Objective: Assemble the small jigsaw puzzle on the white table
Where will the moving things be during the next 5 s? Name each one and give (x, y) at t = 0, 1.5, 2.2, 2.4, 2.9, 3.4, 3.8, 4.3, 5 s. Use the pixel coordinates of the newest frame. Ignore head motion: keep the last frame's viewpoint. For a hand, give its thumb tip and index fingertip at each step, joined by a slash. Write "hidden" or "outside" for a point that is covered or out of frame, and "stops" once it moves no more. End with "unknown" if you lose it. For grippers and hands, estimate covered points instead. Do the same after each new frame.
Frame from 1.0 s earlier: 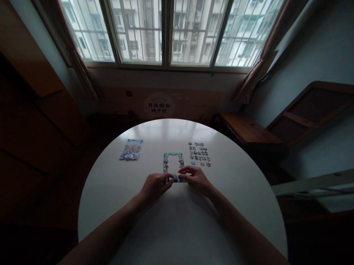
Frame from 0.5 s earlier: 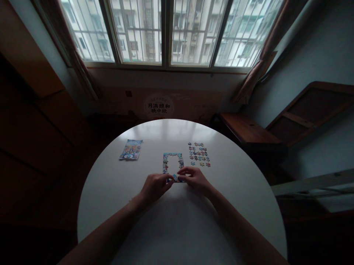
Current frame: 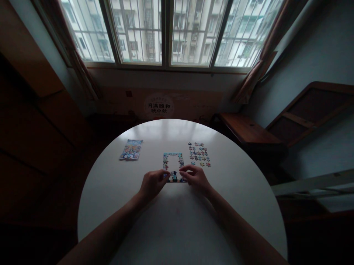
dark blue jigsaw piece: (173, 174) (178, 174) (184, 171) (183, 171) (181, 175) stops
left hand: (169, 176)/(169, 175) (170, 178)/(171, 177) (170, 181)/(172, 181) (171, 183)/(173, 183) stops

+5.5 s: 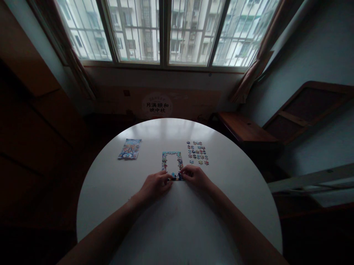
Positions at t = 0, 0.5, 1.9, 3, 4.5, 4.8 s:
left hand: (170, 183)/(174, 180) (170, 183)/(174, 181) (171, 182)/(175, 179) (165, 175)/(164, 168) (167, 178)/(164, 169) (166, 179)/(164, 169)

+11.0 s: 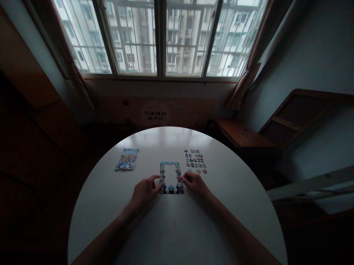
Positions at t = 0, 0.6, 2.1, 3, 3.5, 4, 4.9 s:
blue and white jigsaw piece: (186, 151) (186, 151) (182, 149) (181, 176) (180, 180) (175, 184) (173, 188)
left hand: (161, 184)/(161, 179) (160, 184)/(157, 189) (160, 184)/(158, 188) (163, 183)/(161, 186) (170, 190)/(173, 184) (168, 187)/(169, 183) (168, 192)/(170, 190)
right hand: (181, 178)/(184, 183) (187, 155)/(187, 156) (182, 150)/(182, 148) (181, 177)/(182, 175) (181, 178)/(180, 176) (177, 183)/(179, 182) (175, 188)/(177, 187)

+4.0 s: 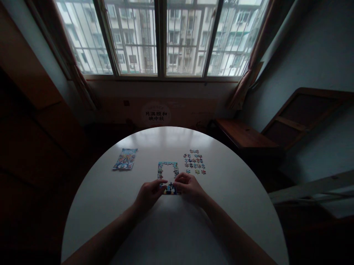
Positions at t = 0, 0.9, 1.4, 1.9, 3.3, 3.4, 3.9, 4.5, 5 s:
left hand: (165, 188)/(167, 183) (165, 192)/(167, 191) (163, 185)/(163, 185) (165, 188)/(165, 188) (166, 188)/(165, 188) (166, 188)/(165, 188) (164, 186)/(164, 185) stops
right hand: (173, 183)/(177, 182) (172, 189)/(175, 187) (173, 186)/(173, 185) (171, 187)/(171, 186) stops

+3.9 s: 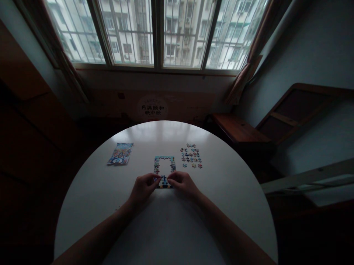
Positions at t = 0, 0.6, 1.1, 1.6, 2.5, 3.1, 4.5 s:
right hand: (168, 181)/(168, 181) (168, 180)/(168, 181) (168, 180)/(167, 181) (181, 167)/(178, 166) (179, 169)/(177, 166) (178, 170)/(175, 169) (169, 180)/(166, 179)

